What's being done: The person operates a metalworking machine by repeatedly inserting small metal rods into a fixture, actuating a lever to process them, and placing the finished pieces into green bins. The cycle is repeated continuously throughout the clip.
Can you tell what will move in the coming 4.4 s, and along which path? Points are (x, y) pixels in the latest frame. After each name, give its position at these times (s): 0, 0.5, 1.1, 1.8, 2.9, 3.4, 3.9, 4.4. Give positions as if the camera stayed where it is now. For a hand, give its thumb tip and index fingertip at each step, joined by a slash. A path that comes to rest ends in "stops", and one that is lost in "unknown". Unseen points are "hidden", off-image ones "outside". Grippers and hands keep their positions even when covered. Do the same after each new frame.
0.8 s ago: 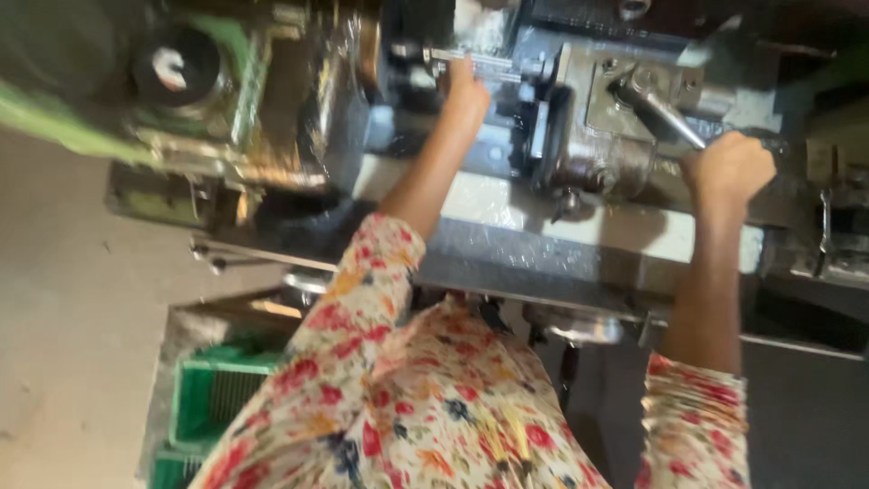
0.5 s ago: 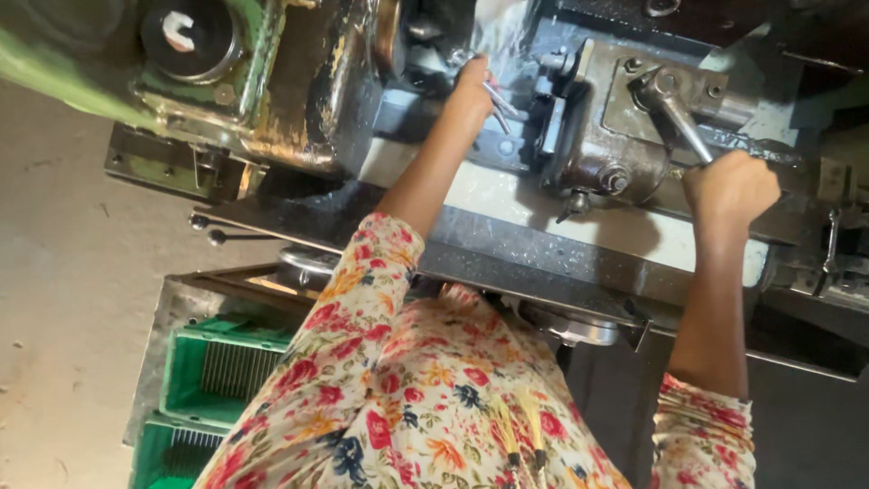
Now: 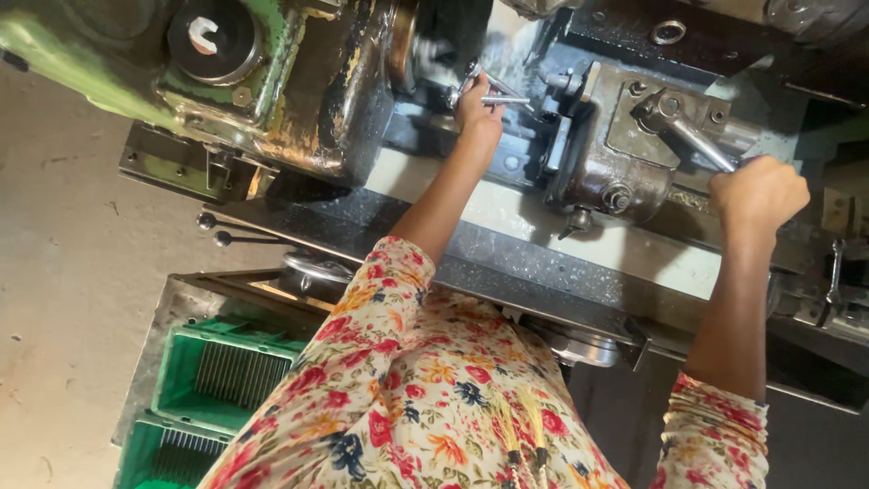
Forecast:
small steel rod: (500, 99) (500, 105) (503, 93) (497, 77) (322, 131) (312, 289) (343, 310) (307, 350)
small steel rod: (502, 87) (503, 91) (507, 81) (501, 67) (495, 66) (495, 66) hidden hidden
left hand: (481, 57)/(480, 57) (482, 63)/(477, 60) (480, 50)/(478, 52) (469, 45)/(476, 45) (337, 139)/(327, 170) (309, 282)/(309, 285) (368, 300)/(358, 300) (360, 350)/(336, 358)
right hand: (728, 180)/(747, 180) (729, 178)/(750, 175) (732, 179)/(753, 177) (724, 188)/(748, 193) (562, 308)/(562, 317) (427, 303)/(431, 298) (395, 305)/(383, 320) (374, 333)/(368, 351)

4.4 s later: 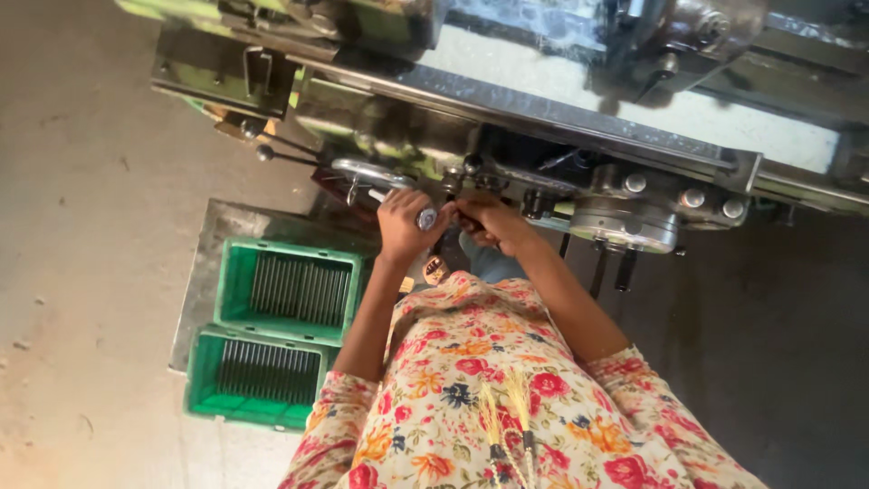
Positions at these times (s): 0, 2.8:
right hand: (457, 197)/(453, 214) (517, 250)/(522, 245)

